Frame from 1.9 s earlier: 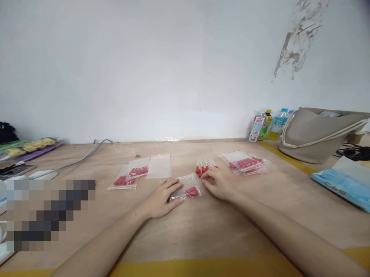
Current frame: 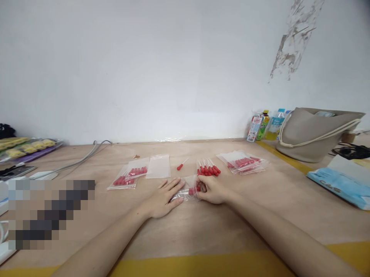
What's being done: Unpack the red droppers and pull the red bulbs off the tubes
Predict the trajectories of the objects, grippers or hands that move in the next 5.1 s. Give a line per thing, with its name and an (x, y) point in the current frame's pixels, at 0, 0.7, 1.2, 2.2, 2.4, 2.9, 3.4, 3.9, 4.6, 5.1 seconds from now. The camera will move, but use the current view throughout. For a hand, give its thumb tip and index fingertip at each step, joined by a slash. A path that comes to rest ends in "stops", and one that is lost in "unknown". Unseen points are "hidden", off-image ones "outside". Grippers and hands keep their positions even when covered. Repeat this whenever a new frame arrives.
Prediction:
clear zip bag: (185, 189) (183, 186) (184, 188) (178, 188) (178, 189) (163, 168) (160, 165) (156, 167) stops
bunch of red droppers: (193, 190) (218, 167) (207, 168) (208, 169) (206, 169) hidden hidden hidden hidden hidden
single red dropper: (181, 165) (181, 165) (191, 163) (196, 170) stops
clear zip bag: (138, 168) (138, 168) (138, 168) (138, 168) (138, 168) (138, 168) (138, 168) (136, 168) (184, 174) (183, 174)
right hand: (198, 195)/(197, 190) (223, 162)/(223, 161) (210, 166)/(203, 163) (208, 170)/(207, 167) (206, 175)/(204, 173) (206, 176)/(204, 176) (206, 177)/(203, 177) (205, 177)/(202, 177) (199, 185)/(197, 181) (196, 181)/(194, 183)

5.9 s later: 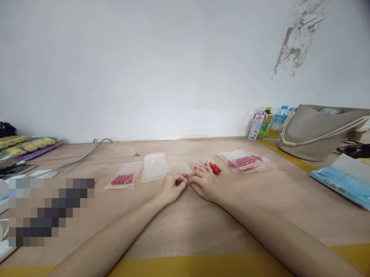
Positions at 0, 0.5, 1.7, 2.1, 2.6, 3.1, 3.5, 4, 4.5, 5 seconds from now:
clear zip bag: (183, 174) (184, 179) (187, 188) (186, 188) (184, 188) (182, 186) (179, 189) stops
bunch of red droppers: hidden hidden (188, 188) (189, 186) (191, 185) (211, 165) (205, 159) (196, 166) stops
left hand: (187, 181)/(189, 185) (181, 174)/(183, 176) (184, 193)/(186, 181) (185, 191)/(187, 183) (185, 190)/(187, 182) (179, 190)/(180, 177) (161, 171)/(163, 173) (185, 166)/(187, 165) (191, 163)/(193, 163) (178, 195)/(183, 180)
right hand: (191, 182)/(191, 184) (196, 191)/(195, 195) (192, 195)/(192, 185) (189, 192)/(186, 189) (190, 190)/(187, 183) (212, 165)/(212, 164) (205, 160)/(201, 155) (195, 171)/(190, 163) (203, 173)/(200, 173) (189, 196)/(187, 191)

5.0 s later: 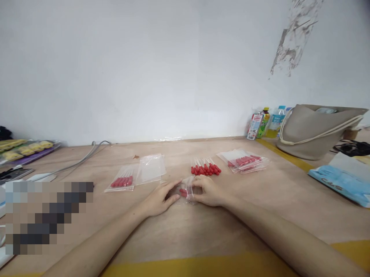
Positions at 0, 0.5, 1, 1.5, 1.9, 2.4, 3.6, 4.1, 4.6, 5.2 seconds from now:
clear zip bag: (182, 191) (182, 193) (181, 193) (177, 194) (171, 198) (170, 205) (150, 170) stops
bunch of red droppers: (183, 192) (186, 194) (200, 180) (203, 155) (188, 168) stops
clear zip bag: (123, 178) (123, 178) (123, 178) (123, 178) (123, 178) (123, 178) (116, 177) (180, 187) (181, 188) (179, 182)
right hand: (189, 198)/(187, 192) (190, 199)/(190, 195) (206, 179)/(208, 176) (204, 158)/(205, 155) (187, 172)/(187, 174) (197, 184)/(196, 186) (202, 186)/(201, 188) (198, 190)/(195, 184) (193, 204)/(192, 195) (190, 193)/(189, 195)

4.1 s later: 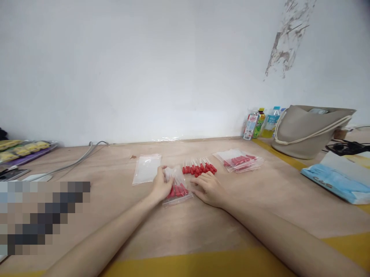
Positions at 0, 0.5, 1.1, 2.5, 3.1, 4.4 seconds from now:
clear zip bag: (176, 186) (176, 187) (174, 182) (183, 200) (182, 198) (179, 193)
left hand: (172, 177)/(167, 168) (181, 203)/(178, 202) (180, 190)/(177, 195) (181, 211)/(186, 190) (178, 204)/(185, 190) (177, 196)/(180, 184)
right hand: (193, 189)/(191, 184) (189, 203)/(187, 195) (186, 192)/(185, 195) (194, 191)/(193, 191) (194, 194)/(189, 191) (187, 193)/(186, 192)

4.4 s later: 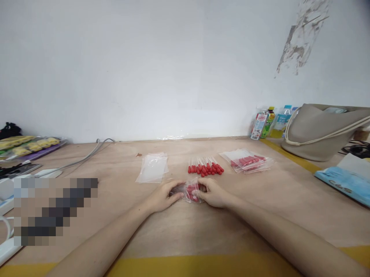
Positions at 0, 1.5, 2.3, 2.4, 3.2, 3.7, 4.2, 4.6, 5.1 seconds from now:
bunch of red droppers: (191, 188) (196, 166) (198, 166) (198, 166) (198, 166) (198, 166) (198, 166) hidden hidden
bunch of red droppers: (190, 196) (190, 196) (190, 196) (190, 196) (192, 192) (199, 187) (222, 150) (209, 162) (210, 164)
left hand: (183, 194)/(187, 183) (177, 198)/(183, 185) (182, 198)/(187, 185) (182, 198)/(187, 185) (183, 197)/(189, 185) (183, 198)/(189, 184) (180, 199)/(185, 192) (185, 204)/(192, 188) (187, 200)/(191, 185)
right hand: (194, 192)/(193, 191) (193, 170)/(192, 162) (203, 183)/(199, 182) (201, 188)/(200, 188) (197, 196)/(195, 190) (202, 190)/(202, 183) (226, 152)/(224, 147) (213, 164)/(203, 157) (200, 189)/(195, 182)

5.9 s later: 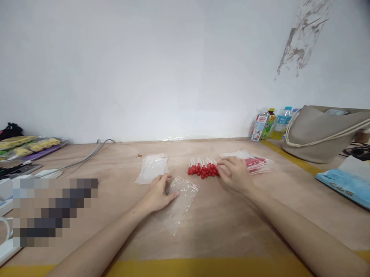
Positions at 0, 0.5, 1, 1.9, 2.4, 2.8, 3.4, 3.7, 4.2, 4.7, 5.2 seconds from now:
clear zip bag: (179, 202) (155, 171) (147, 168) (144, 170) stops
clear zip bag of red droppers: (249, 161) (240, 160) (239, 161) (197, 201) (193, 194) (190, 193) (198, 195) (202, 200) (204, 202) stops
left hand: (178, 190)/(173, 177) (153, 165)/(145, 156) (166, 171)/(164, 167) (187, 190)/(183, 177) (179, 184)/(181, 177) (179, 180)/(177, 173) (192, 180)/(184, 174) (192, 185)/(186, 175) (192, 184)/(191, 175) (190, 187)/(193, 190) (188, 188)/(189, 190)
right hand: (220, 168)/(217, 166) (244, 167)/(243, 167) (251, 149)/(251, 151) (202, 183)/(201, 184) (204, 184)/(199, 180) (203, 182)/(199, 181) (194, 192)/(189, 183) (193, 183)/(184, 185) (193, 180)/(191, 183) (193, 186)/(189, 184) (192, 186)/(189, 187)

